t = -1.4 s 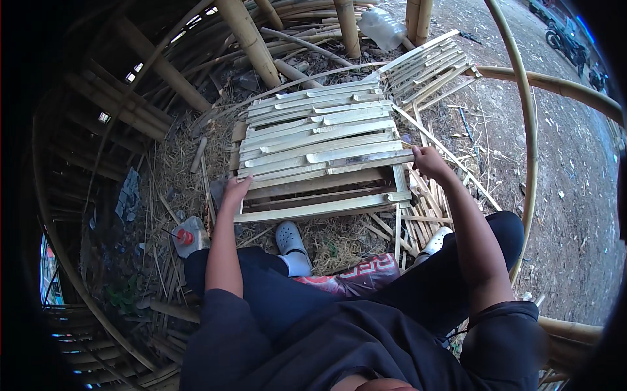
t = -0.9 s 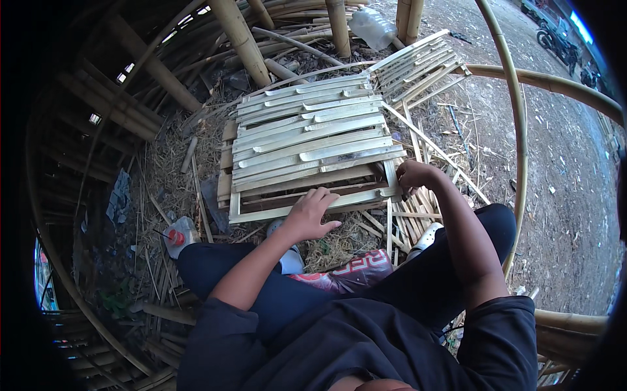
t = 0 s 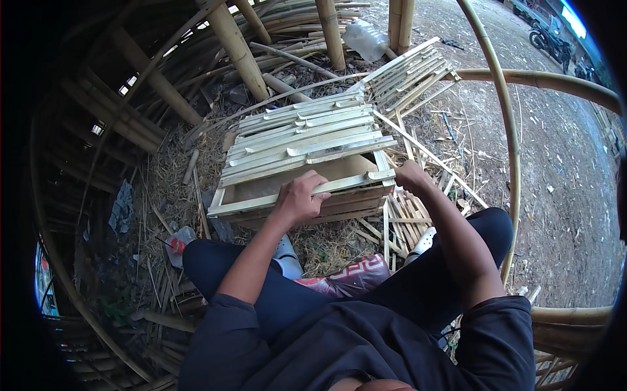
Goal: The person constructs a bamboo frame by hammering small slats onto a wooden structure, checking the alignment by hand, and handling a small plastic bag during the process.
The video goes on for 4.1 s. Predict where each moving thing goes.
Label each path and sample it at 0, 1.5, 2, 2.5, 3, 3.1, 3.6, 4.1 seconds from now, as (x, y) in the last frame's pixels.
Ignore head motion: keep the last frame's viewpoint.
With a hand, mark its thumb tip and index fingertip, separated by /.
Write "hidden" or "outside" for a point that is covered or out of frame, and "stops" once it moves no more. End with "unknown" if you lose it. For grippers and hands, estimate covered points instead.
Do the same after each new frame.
slatted bamboo panel: (304, 143) (308, 156) stops
wooden-handled hammer: hidden (398, 116) (393, 130) (385, 125) (386, 125) (388, 120) (366, 113) (240, 149)
thin bamboo slat: (309, 161) (312, 186) stops
left hand: (330, 193)/(326, 182) (298, 165)/(298, 152) (297, 170)/(300, 156) (297, 169)/(301, 155) (297, 169)/(300, 155) (297, 169)/(300, 155) (323, 155)/(316, 135) (253, 145)/(255, 149)
right hand: (392, 175)/(402, 182) (403, 152)/(413, 160) (407, 162)/(413, 167) (405, 156)/(412, 160) (405, 156)/(412, 162) (404, 153)/(411, 158) (382, 154)/(389, 159) (340, 176)/(348, 165)

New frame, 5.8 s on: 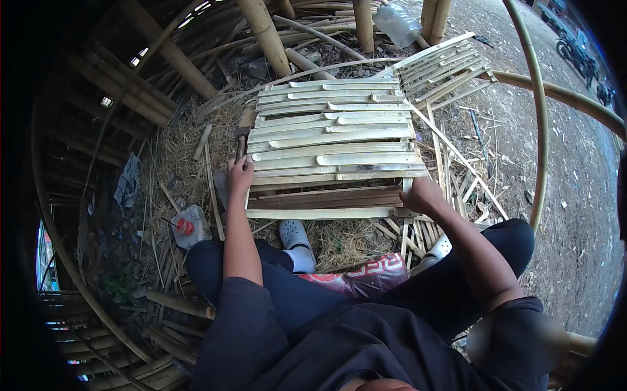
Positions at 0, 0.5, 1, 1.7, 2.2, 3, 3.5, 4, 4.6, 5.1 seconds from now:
thin bamboo slat: (335, 177) (339, 166) (345, 164) stops
left hand: (249, 158)/(244, 154) (252, 157)/(250, 163) (268, 152)/(260, 141) (330, 166)/(321, 142) (327, 168)/(319, 144) (319, 170)/(313, 144) (315, 170)/(309, 143) (318, 169)/(312, 142) (320, 166)/(313, 141) unknown
right hand: (401, 195)/(416, 195) (408, 177)/(419, 184) (421, 163)/(433, 179) (398, 239)/(403, 236) (436, 213)/(442, 207) (429, 194)/(439, 192) (436, 191)/(439, 192) (455, 194)/(461, 194) (418, 223)/(421, 219) (467, 194)/(471, 188)

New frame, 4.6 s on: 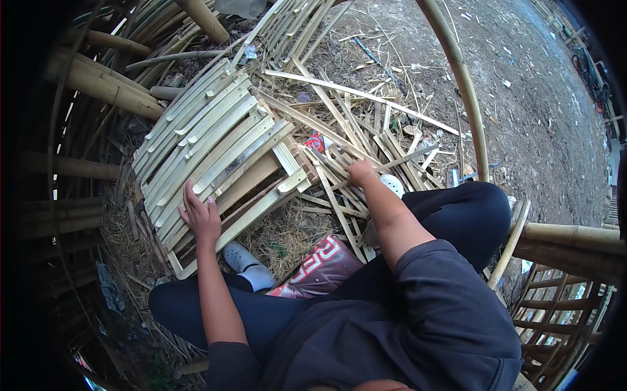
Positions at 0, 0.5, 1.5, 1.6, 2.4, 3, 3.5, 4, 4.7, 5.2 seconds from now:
thin bamboo slat: hidden hidden hidden hidden (366, 128) (346, 101) (346, 26) (251, 33) (161, 179) (214, 215)
right hand: (351, 181)/(353, 174) (385, 129)/(387, 120) (365, 132)/(370, 130) (363, 124)/(368, 122) (386, 162)/(389, 157) (365, 127)/(370, 124) (344, 68)/(354, 65) (340, 67)/(341, 60) (226, 144)/(220, 134) (251, 182)/(248, 175)

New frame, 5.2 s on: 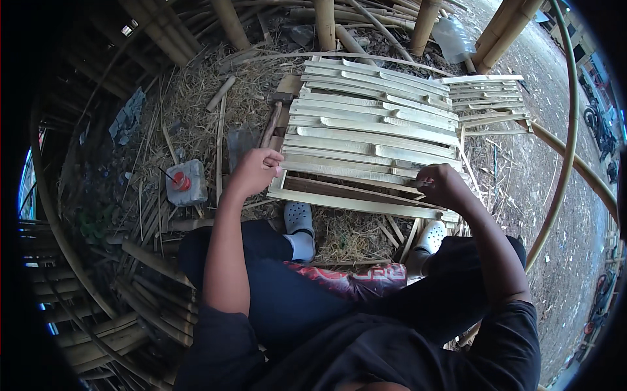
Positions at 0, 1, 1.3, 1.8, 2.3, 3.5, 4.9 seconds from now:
thin bamboo slat: (355, 175) (370, 181) (374, 182) (372, 179) (375, 171) stops
left hand: (278, 172)/(282, 160) (276, 175)/(272, 165) (273, 173)/(269, 165) (270, 172)/(267, 165) (365, 213)/(365, 209) (436, 248)/(436, 251) (431, 255)/(427, 250)
right hand: (420, 188)/(420, 180) (475, 191)/(480, 187) (465, 201)/(472, 198) (461, 201)/(467, 199) (543, 204)/(542, 199) (440, 244)/(443, 248) (438, 232)/(441, 234)

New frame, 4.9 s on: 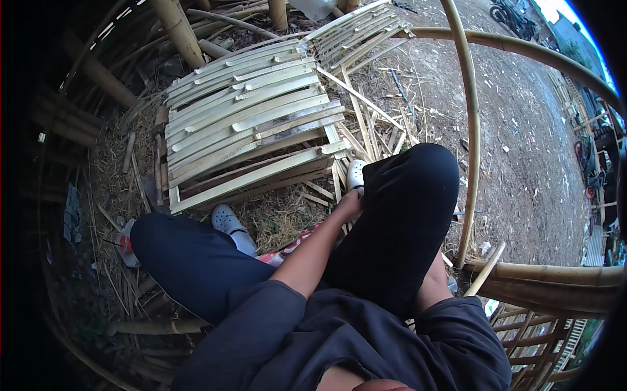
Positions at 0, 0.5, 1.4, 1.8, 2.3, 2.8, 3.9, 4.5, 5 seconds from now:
left hand: (367, 199)/(363, 196) (371, 191)/(373, 193) (354, 186)/(363, 191) (356, 181)/(353, 187) (369, 189)/(356, 179) (364, 174)/(355, 161) (182, 241)/(186, 244) (187, 215)/(176, 209) (184, 215)/(180, 210)
right hand: (358, 174)/(364, 174) (368, 178)/(374, 179) (379, 186)/(385, 188) (400, 197)/(406, 201) (398, 193)/(405, 198) (408, 84)/(403, 89) (283, 183)/(287, 162) (269, 216)/(265, 204) (269, 210)/(270, 200)

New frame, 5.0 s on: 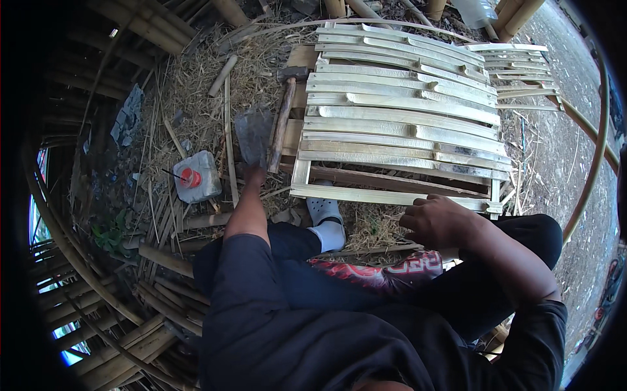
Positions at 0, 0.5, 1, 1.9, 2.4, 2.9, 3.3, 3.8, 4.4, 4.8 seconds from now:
small clear plastic bag: (254, 137) (139, 128) (470, 38) (414, 81) (418, 110) (473, 109) (466, 101) (450, 107) (483, 130) (488, 107)
left hand: (263, 167)/(259, 159) (187, 131)/(183, 127) (344, 80)/(356, 63) (400, 170)/(413, 149) (335, 162)/(332, 142) (403, 125)/(402, 112) (432, 121)/(428, 97) (371, 124)/(350, 101) (426, 103)/(425, 108) (437, 141)/(432, 129)
right hand: (408, 237)/(412, 226) (414, 226)/(418, 208) (441, 125)/(423, 128) (411, 126)/(427, 86) (457, 128)/(454, 126) (441, 119)/(452, 113) (449, 123)/(449, 125) (453, 136)/(445, 140) (465, 147)/(468, 126) (445, 132)/(450, 108)

